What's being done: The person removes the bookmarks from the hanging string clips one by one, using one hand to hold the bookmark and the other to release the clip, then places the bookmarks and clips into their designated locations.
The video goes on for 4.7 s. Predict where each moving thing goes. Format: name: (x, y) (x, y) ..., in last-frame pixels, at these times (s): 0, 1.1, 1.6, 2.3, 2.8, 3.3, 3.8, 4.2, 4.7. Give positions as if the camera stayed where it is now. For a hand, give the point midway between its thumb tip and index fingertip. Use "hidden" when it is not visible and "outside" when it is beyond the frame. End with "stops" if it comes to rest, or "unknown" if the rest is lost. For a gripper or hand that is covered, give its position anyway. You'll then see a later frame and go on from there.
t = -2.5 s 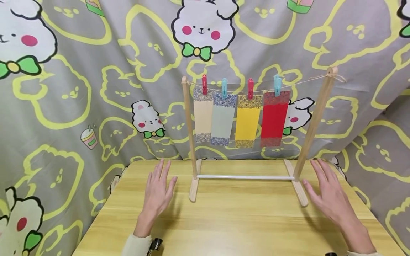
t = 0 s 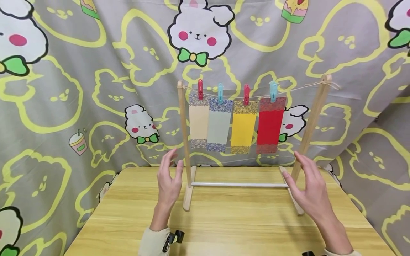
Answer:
left hand: (179, 155) (180, 147) (182, 145) (191, 143) (195, 142) (201, 142) (201, 143) (196, 146) (195, 146)
right hand: (292, 164) (274, 151) (267, 149) (253, 141) (241, 138) (232, 132) (225, 124) (217, 110) (202, 87)

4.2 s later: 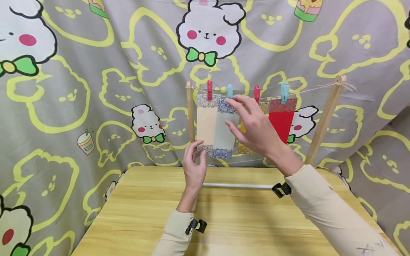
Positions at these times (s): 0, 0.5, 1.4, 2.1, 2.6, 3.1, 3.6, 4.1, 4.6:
cream bookmark: (206, 124) (205, 125) (206, 126) (206, 126) (203, 128) (199, 130) (197, 134) (197, 137) (199, 143)
red clothespin: (209, 90) (209, 90) (210, 91) (209, 92) (210, 83) (211, 81) (225, 82) (242, 95) (263, 111)
left hand: (204, 147) (203, 148) (203, 147) (202, 148) (197, 150) (194, 151) (193, 156) (193, 160) (195, 166)
right hand: (227, 112) (213, 88) (208, 83) (208, 81) (209, 73) (212, 70) (227, 71) (247, 85) (271, 103)

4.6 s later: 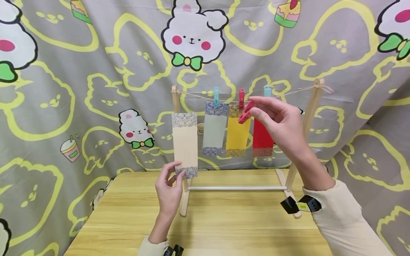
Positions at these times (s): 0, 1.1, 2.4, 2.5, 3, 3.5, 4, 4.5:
cream bookmark: (186, 146) (189, 159) (178, 165) (175, 165) (169, 166) (167, 172) (165, 179) (166, 184)
red clothespin: (246, 113) (272, 152) (273, 173) (274, 173) (275, 176) (275, 179) (274, 185) (272, 192)
left hand: (182, 169) (187, 180) (173, 182) (170, 182) (164, 183) (162, 186) (160, 192) (160, 197)
right hand: (252, 106) (281, 150) (279, 171) (280, 171) (281, 172) (280, 175) (278, 181) (274, 188)

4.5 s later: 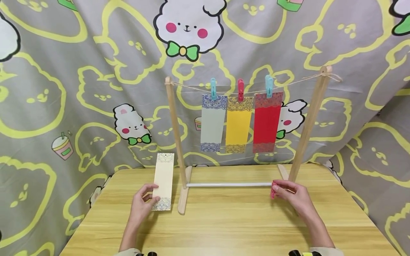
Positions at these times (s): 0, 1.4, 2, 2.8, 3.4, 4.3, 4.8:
cream bookmark: (163, 181) (168, 190) (170, 193) (172, 194) stops
red clothespin: (274, 190) (281, 197) (278, 201) stops
left hand: (158, 195) (162, 202) (165, 204) (168, 204) (169, 205) (167, 197) (169, 192)
right hand: (276, 185) (283, 193) (278, 196) (277, 199) (277, 198) (280, 192) (281, 186)

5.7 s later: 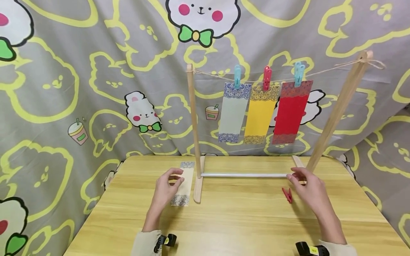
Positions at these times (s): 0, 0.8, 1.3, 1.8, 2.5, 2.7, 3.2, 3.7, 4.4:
left hand: (183, 178) (182, 175) (185, 174) (188, 173) (193, 170) (196, 167) (201, 161) (203, 155) (210, 147)
right hand: (291, 173) (289, 170) (289, 169) (285, 168) (280, 163) (277, 162) (274, 160) (270, 157) (267, 151)

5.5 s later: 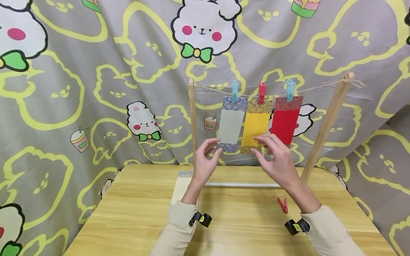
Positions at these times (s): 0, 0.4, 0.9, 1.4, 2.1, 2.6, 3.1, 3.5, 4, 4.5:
right hand: (255, 146) (252, 142) (248, 133) (248, 121) (242, 98) (238, 85) (236, 82) (235, 82) (238, 83) (239, 78)

